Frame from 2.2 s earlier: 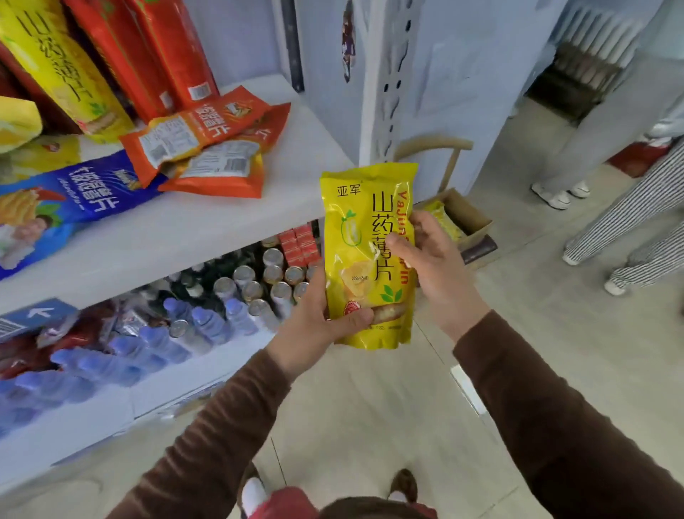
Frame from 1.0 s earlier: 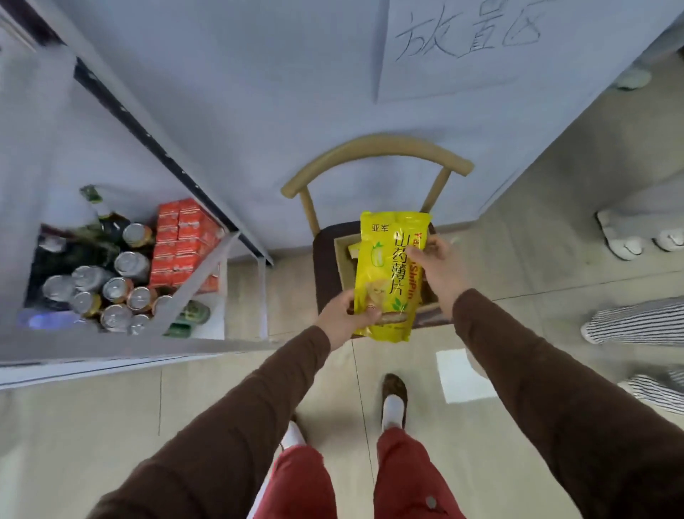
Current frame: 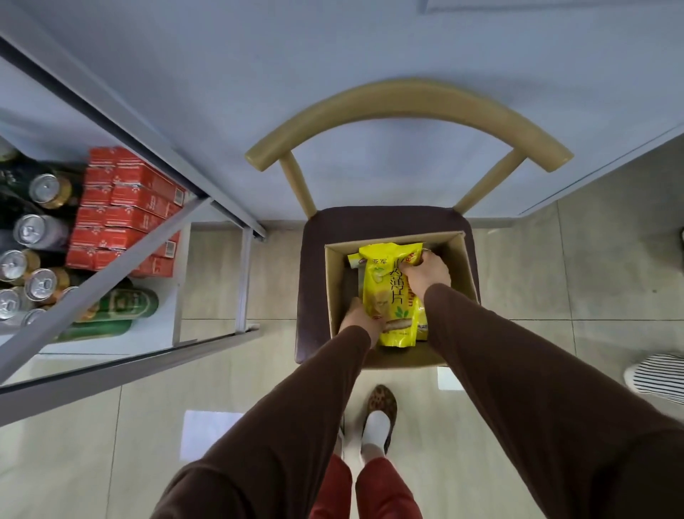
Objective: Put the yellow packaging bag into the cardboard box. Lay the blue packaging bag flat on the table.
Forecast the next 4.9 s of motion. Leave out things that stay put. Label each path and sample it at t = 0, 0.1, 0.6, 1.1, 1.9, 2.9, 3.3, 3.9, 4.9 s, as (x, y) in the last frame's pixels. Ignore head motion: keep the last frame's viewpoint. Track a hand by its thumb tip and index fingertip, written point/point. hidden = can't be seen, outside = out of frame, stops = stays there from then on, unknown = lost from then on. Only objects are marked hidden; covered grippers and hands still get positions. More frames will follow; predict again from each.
yellow yam chips bag: (391, 293) (391, 291) (366, 329) stops
left hand: (384, 317)/(365, 307) (383, 320)/(363, 309) (272, 361)/(271, 323) outside unknown
right hand: (399, 263)/(409, 261) (400, 265)/(412, 261) (376, 322)/(381, 291) outside unknown

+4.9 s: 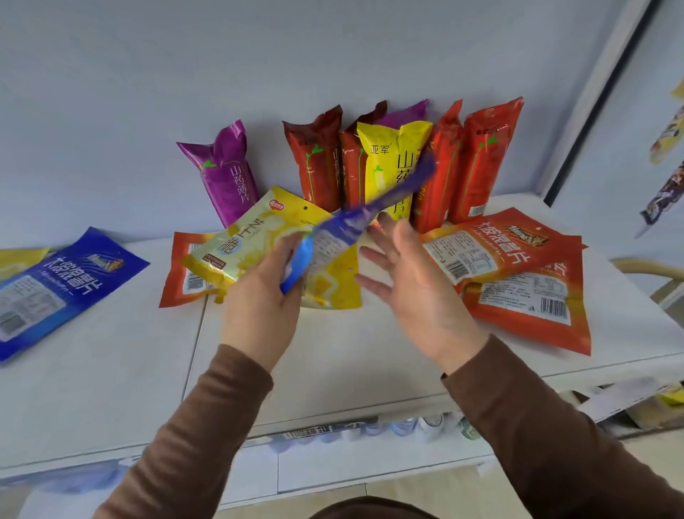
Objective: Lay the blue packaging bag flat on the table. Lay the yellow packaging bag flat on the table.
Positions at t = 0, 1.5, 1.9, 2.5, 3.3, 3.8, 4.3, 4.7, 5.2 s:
blue wavy potato chips bag: (347, 227) outside outside stops
flat pale yellow cheese crisps bag: (254, 241) (254, 241) (254, 241) (254, 241) (281, 248) (287, 265) (303, 235) (271, 209) (298, 249)
left hand: (299, 272)/(300, 233) outside outside (102, 302)/(109, 281) (259, 266)/(224, 250) (258, 307)/(249, 272) (284, 298)/(247, 235) (237, 269)/(230, 241) (259, 282)/(262, 255)
right hand: (390, 225)/(366, 214) outside outside/(15, 297) (163, 297)/(176, 280) (298, 262)/(321, 234) (313, 251)/(311, 234) (314, 245)/(310, 235) (301, 223)/(312, 209) (313, 232)/(311, 221)

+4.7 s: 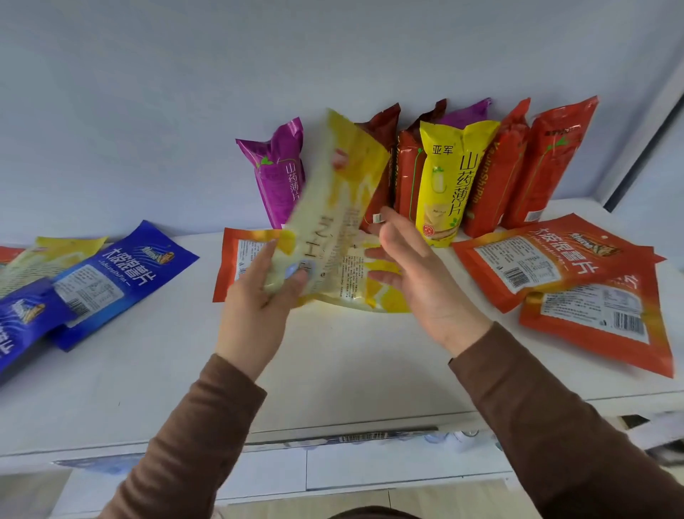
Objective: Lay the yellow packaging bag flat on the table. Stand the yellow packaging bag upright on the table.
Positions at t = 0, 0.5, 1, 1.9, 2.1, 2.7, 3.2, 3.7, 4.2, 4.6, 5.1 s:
flat pale yellow cheese crisps bag: (326, 209) (353, 250) (345, 258) (33, 267) (50, 270) (55, 262) stops
yellow yam chips bag: (451, 182) (451, 182) (451, 182) (451, 182) (451, 182) (451, 182) (451, 182) (451, 182) (450, 177) (470, 197) (483, 214)
left hand: (301, 269)/(293, 240) (328, 284)/(326, 256) (316, 287)/(320, 270) outside outside (228, 263)/(234, 236) (483, 305)/(478, 272) (454, 232)/(423, 192) (472, 219)/(437, 170) (491, 254)/(453, 211) (499, 281)/(459, 211)
right hand: (373, 226)/(376, 211) (381, 235)/(375, 223) (372, 231)/(361, 231) (60, 253)/(79, 243) (82, 253)/(112, 230) (258, 276)/(262, 259) (554, 315)/(544, 293) (506, 201)/(508, 159) (469, 169)/(466, 152) (520, 156)/(491, 158) (532, 165)/(501, 174)

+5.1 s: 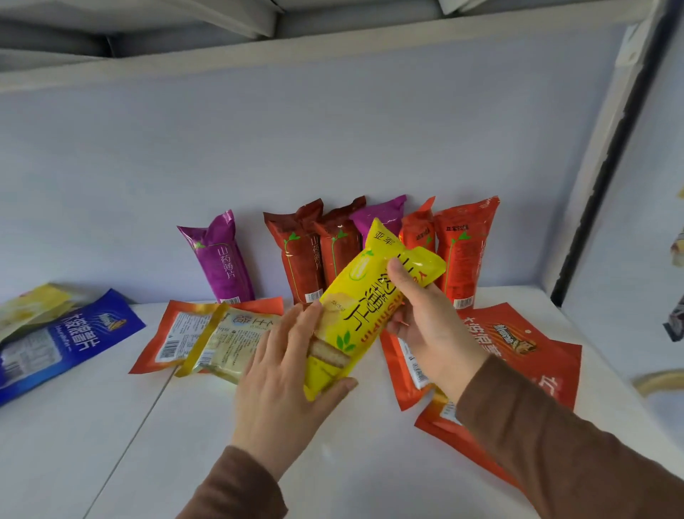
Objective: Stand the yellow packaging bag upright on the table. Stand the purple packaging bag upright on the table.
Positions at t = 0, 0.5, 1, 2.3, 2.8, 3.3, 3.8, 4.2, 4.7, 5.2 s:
yellow yam chips bag: (358, 305) (363, 305) (367, 313) outside outside outside stops
left hand: (358, 377)/(319, 303) (351, 366)/(341, 323) (365, 379)/(349, 341) outside outside outside outside (69, 352)/(81, 315) (163, 326)/(165, 294) (214, 294)/(204, 272)
right hand: (388, 264)/(379, 268) (387, 272)/(366, 273) (379, 286)/(365, 288) outside outside outside outside/(4, 274) (96, 358)/(125, 319) (192, 322)/(219, 289) (212, 252)/(243, 236)

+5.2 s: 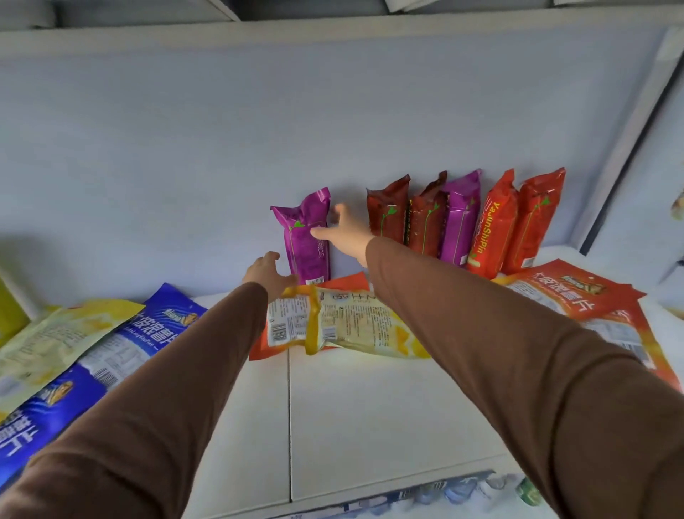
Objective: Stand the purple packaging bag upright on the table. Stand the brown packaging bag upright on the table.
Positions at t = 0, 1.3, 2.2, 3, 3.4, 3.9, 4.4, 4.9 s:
purple yam chips bag: (306, 239) (404, 272) (410, 304) (181, 250) (168, 264) stops
left hand: (302, 275)/(279, 255) (399, 328)/(376, 275) (391, 331)/(386, 319) (193, 291)/(180, 270) (178, 294)/(167, 281) (166, 299)/(145, 282) (301, 322)/(295, 294) (403, 297)/(386, 274)
right hand: (311, 231)/(329, 215) (437, 249)/(421, 253) (424, 263)/(408, 266) (176, 220)/(195, 209) (162, 233)/(176, 227) (201, 267)/(214, 255) (350, 316)/(354, 293) (457, 283)/(453, 256)

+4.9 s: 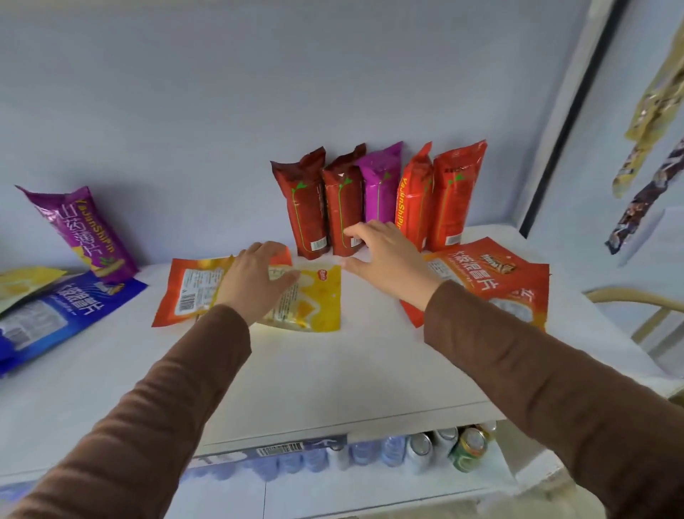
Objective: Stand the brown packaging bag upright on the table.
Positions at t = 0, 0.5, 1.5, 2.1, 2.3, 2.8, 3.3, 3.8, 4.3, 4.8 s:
brown yam chips bag: (303, 204) (303, 204) (323, 211) (390, 227) (394, 231) (407, 234) (419, 243) (424, 262) (260, 269) (37, 305)
left hand: (294, 272)/(284, 249) (300, 223)/(278, 204) (312, 189)/(310, 184) (389, 282)/(364, 246) (384, 284)/(357, 236) (369, 264)/(414, 284) (419, 290)/(393, 267) (417, 294)/(394, 282) (257, 320)/(238, 297) (62, 348)/(47, 326)
right hand: (343, 259)/(348, 232) (312, 185)/(326, 153) (320, 167)/(322, 162) (427, 183)/(417, 183) (446, 195)/(424, 200) (450, 191)/(418, 196) (441, 202)/(437, 202) (453, 218)/(440, 218) (273, 226)/(264, 230) (17, 265)/(29, 255)

